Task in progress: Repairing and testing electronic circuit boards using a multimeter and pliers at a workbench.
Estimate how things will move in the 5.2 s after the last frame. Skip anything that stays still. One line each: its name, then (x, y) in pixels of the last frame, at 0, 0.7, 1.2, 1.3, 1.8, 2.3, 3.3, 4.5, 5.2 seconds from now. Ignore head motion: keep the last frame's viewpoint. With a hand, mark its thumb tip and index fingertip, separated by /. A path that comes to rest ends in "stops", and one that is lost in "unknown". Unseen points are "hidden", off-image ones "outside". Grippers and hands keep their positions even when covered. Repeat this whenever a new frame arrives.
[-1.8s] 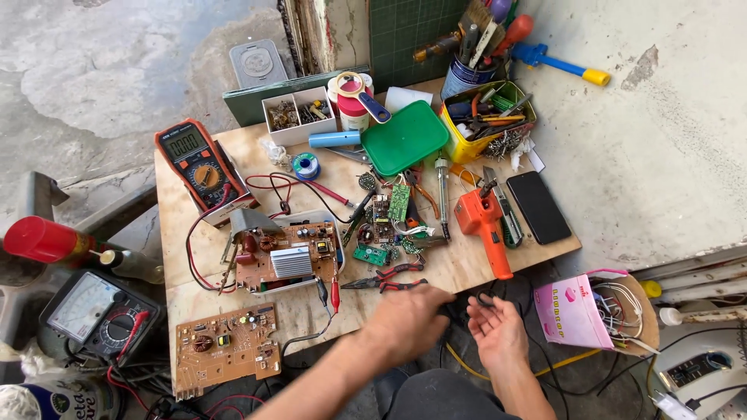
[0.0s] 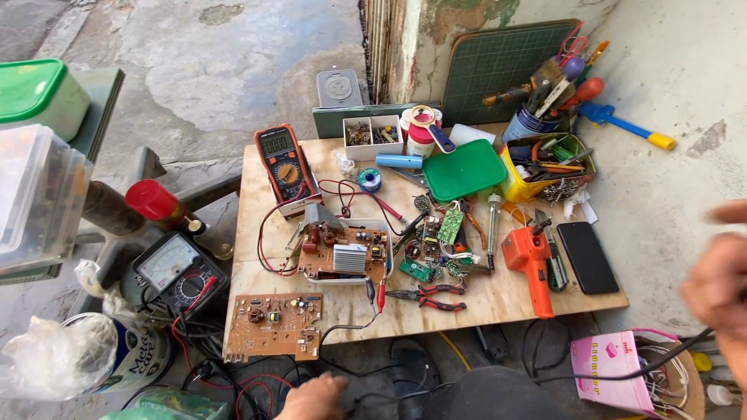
black power cord with plug: (665, 355) (391, 250) (116, 226) (91, 283) (193, 244) (278, 266) (382, 284) (388, 366) (430, 334)
black power strip: (493, 342) (493, 342) (493, 342) (493, 342) (495, 343) (490, 336) (479, 320) (480, 280) (480, 280)
left hand: (345, 414)/(354, 386) (404, 271)/(391, 274) (163, 238)/(129, 225) (91, 239)/(80, 208) (197, 254)/(206, 243) (281, 276)/(287, 270) (390, 290)/(378, 282) (400, 365)/(390, 360) (464, 332)/(453, 301)

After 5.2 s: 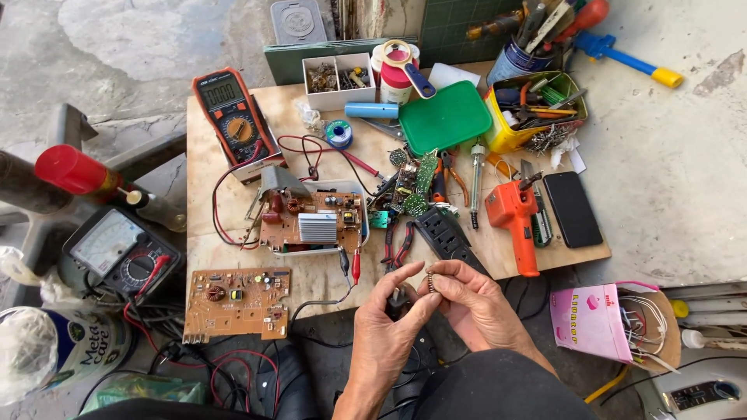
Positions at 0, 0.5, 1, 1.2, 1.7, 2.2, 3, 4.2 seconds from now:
black power cord with plug: (399, 301) (402, 305) (412, 300) (404, 293) (434, 273) (463, 255) (449, 253) (445, 220)
left hand: (435, 298)/(424, 265) (434, 296)/(429, 276) (433, 297)/(429, 260) (425, 284)/(414, 266) (391, 254)/(388, 238) (368, 249)/(386, 243) (389, 258)/(390, 232) (186, 291)/(180, 242)
right hand: (439, 279)/(428, 269) (438, 279)/(423, 255) (438, 274)/(425, 257) (433, 276)/(425, 256) (414, 290)/(400, 269) (461, 266)/(451, 257) (451, 267)/(440, 257) (433, 230)/(427, 226)

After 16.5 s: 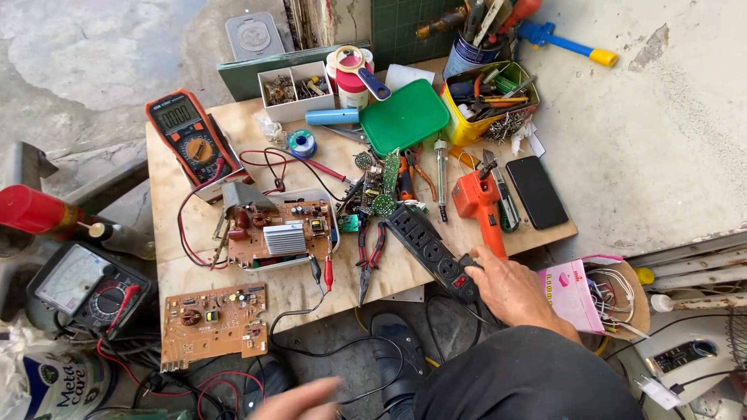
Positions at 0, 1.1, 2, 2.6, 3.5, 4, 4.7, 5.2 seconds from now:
right hand: (468, 270)/(471, 253) (456, 271)/(463, 263) (454, 272)/(459, 265) (456, 269)/(464, 260) (460, 248)/(469, 226) (388, 129)/(356, 123) (326, 140)/(334, 134) (328, 146)/(333, 143)

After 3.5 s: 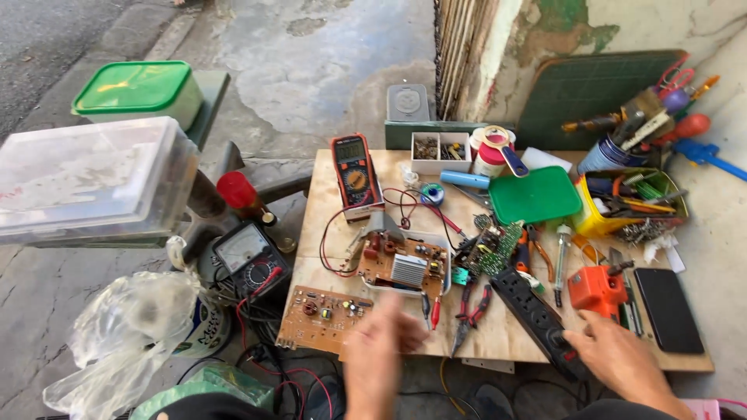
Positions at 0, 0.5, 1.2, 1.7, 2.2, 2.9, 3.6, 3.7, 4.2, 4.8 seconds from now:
red and black multimeter leads: (323, 243) (323, 243) (323, 243) (323, 243) (323, 243) (323, 243) (323, 243) (323, 243) (329, 229) (321, 242)
left hand: (395, 299)/(425, 330) (310, 209)/(316, 211) (356, 192)/(350, 185) (357, 185)/(353, 184) (358, 185)/(351, 185) (366, 188)/(364, 182) (367, 185)/(371, 181) (366, 185)/(370, 180) (340, 226)/(336, 231) (332, 244)/(333, 245)
right hand: (566, 331)/(579, 313) (545, 199)/(515, 187) (471, 194)/(475, 191) (469, 199)/(470, 198) (476, 207)/(475, 201) (408, 179)/(401, 171) (376, 155)/(366, 137) (377, 156)/(366, 136) (444, 182)/(441, 185) (440, 200)/(446, 185)

